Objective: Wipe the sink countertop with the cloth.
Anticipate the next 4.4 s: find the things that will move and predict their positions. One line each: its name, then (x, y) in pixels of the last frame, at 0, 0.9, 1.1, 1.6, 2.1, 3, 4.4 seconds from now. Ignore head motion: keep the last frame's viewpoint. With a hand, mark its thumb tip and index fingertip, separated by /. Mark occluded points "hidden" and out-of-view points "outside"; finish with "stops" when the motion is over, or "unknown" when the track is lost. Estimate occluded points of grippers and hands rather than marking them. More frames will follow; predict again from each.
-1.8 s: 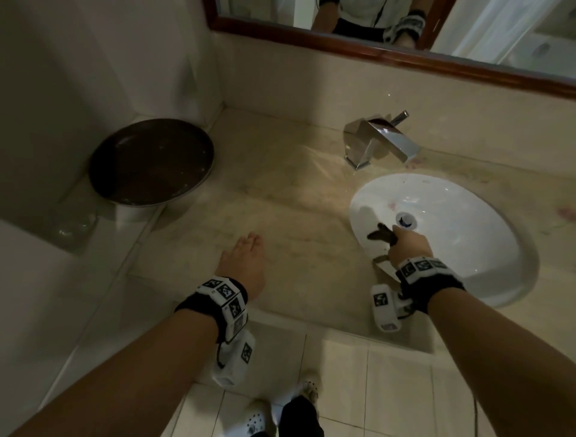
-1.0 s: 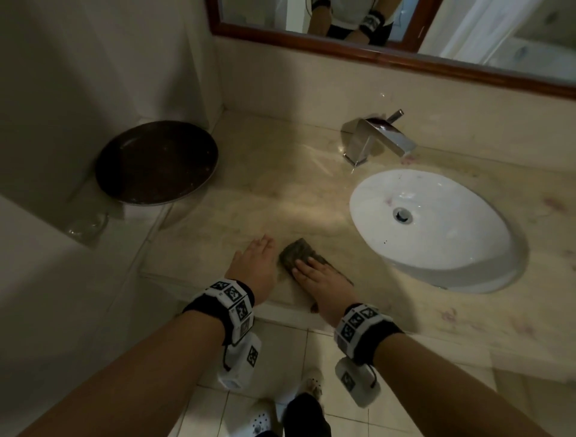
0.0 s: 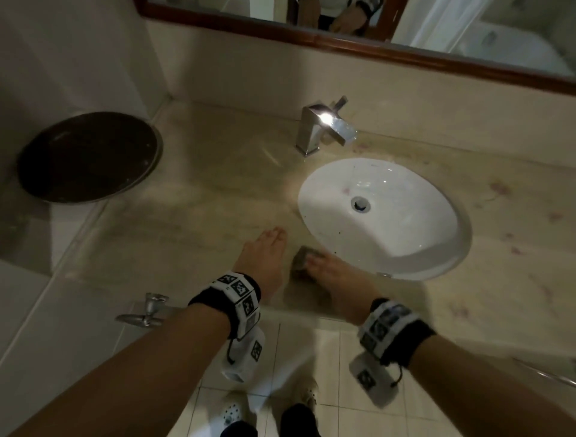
dark brown cloth: (304, 262) (406, 235) (451, 272) (466, 289) (401, 283) (363, 298) (383, 281)
left hand: (272, 258)/(281, 225) (312, 272)/(323, 242) (326, 277)/(337, 245) (353, 285)/(370, 258) (339, 271)/(357, 246) (335, 271)/(350, 243) (338, 262)/(348, 235)
right hand: (324, 290)/(308, 259) (421, 245)/(415, 225) (476, 279)/(465, 256) (453, 309)/(463, 284) (382, 304)/(404, 275) (400, 347)/(365, 320) (426, 332)/(390, 299)

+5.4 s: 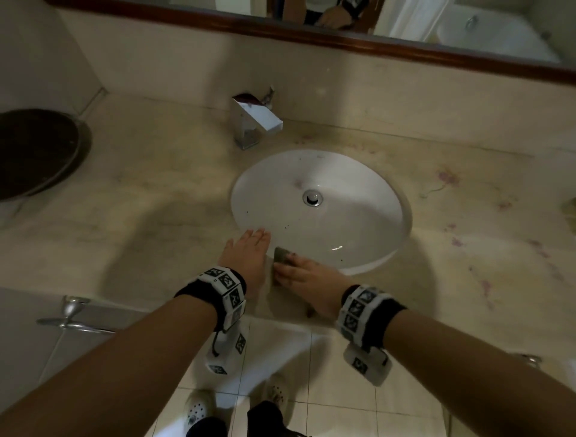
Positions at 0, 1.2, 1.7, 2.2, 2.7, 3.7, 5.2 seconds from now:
dark brown cloth: (282, 259) (364, 232) (405, 253) (551, 290) outside (496, 274) (512, 253)
left hand: (259, 257)/(266, 228) (338, 240)/(342, 234) (395, 241)/(398, 229) (481, 274)/(479, 261) (506, 277)/(493, 265) (457, 274)/(440, 280) (449, 282)/(434, 287)
right hand: (302, 302)/(277, 270) (373, 226)/(364, 226) (411, 244)/(404, 237) (557, 284)/(547, 279) outside (516, 282)/(506, 262) (530, 258)/(516, 243)

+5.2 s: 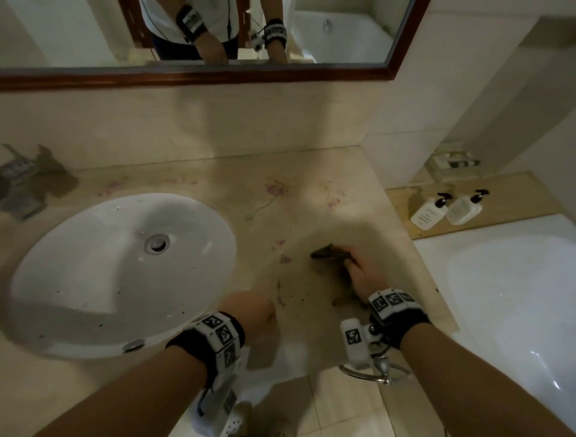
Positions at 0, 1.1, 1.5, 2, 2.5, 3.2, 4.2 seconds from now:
dark brown cloth: (331, 257) (345, 221) (391, 223) (359, 188) (323, 213) (358, 164) (330, 206)
left hand: (269, 312)/(259, 322) (269, 245)/(263, 257) (287, 230)/(281, 241) (287, 222)/(282, 235) (288, 216)/(283, 227) (281, 213)/(279, 223) (279, 204)/(279, 212)
right hand: (345, 257)/(334, 245) (352, 228)/(344, 215) (398, 227)/(396, 212) (355, 194)/(365, 181) (333, 211)/(319, 206) (352, 170)/(367, 159) (333, 201)/(317, 200)

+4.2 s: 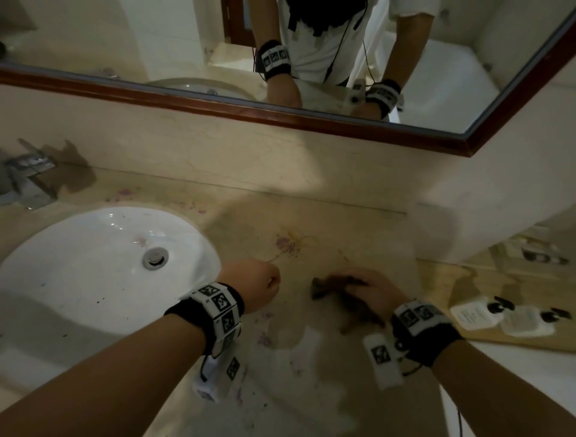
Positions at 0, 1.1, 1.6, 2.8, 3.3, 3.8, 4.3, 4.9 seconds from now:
dark brown cloth: (339, 291) (263, 258) (333, 207) (274, 259) (294, 208) (271, 262) (270, 223) (294, 235)
left hand: (276, 275)/(276, 280) (232, 275)/(236, 279) (219, 281)/(224, 283) (205, 280)/(211, 280) (205, 286)/(210, 287) (211, 282)/(216, 282) (206, 281)/(212, 282) (213, 279)/(218, 280)
right hand: (345, 286)/(326, 278) (275, 261)/(261, 252) (338, 206)/(337, 196) (274, 248)/(262, 244) (298, 211)/(296, 198) (273, 251)/(266, 247) (279, 227)/(276, 215) (301, 224)/(291, 222)

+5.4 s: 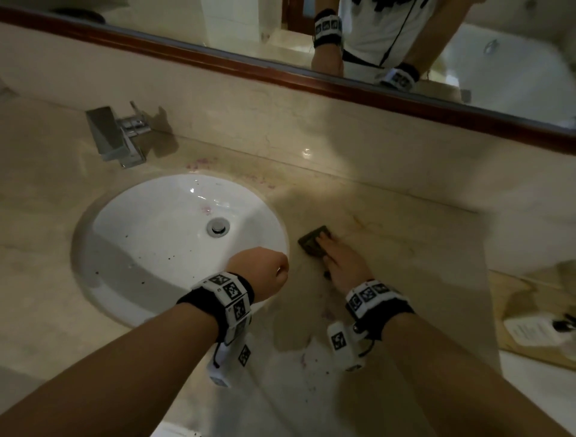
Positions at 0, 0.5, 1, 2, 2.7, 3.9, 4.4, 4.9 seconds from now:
dark brown cloth: (315, 242) (337, 282) (353, 291) (376, 332) (278, 326) (240, 335) (209, 269) (248, 313)
left hand: (285, 264)/(285, 267) (268, 280)/(270, 283) (256, 296)/(258, 301) (232, 309)/(237, 311) (211, 310)/(217, 311) (173, 298)/(183, 299) (138, 296)/(149, 296) (149, 297)/(159, 298)
right hand: (323, 255)/(316, 235) (347, 267)/(342, 260) (354, 307)/(363, 289) (388, 345)/(384, 329) (264, 347)/(288, 319) (246, 348)/(253, 326) (215, 276)/(210, 261) (255, 325)/(255, 306)

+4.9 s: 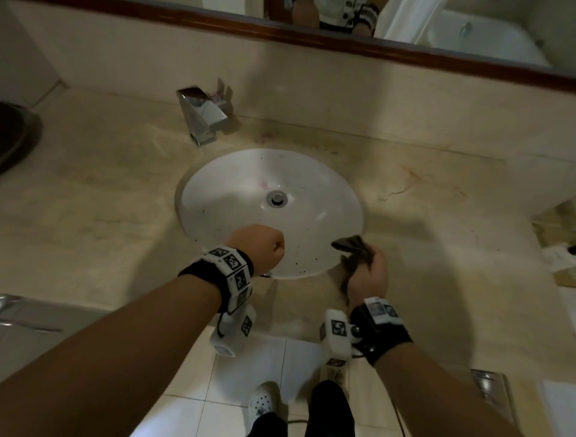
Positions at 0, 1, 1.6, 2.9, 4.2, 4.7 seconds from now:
dark brown cloth: (353, 250) (359, 240) (408, 240) (517, 241) (435, 266) (338, 238)
left hand: (282, 240)/(281, 244) (327, 237)/(331, 231) (392, 231)/(393, 230) (442, 236)/(449, 238) (352, 223)/(352, 229) (320, 224)/(319, 231)
right hand: (363, 258)/(358, 245) (368, 224)/(344, 231) (406, 253)/(396, 230) (512, 243)/(519, 235) (436, 276)/(430, 258) (347, 238)/(339, 225)

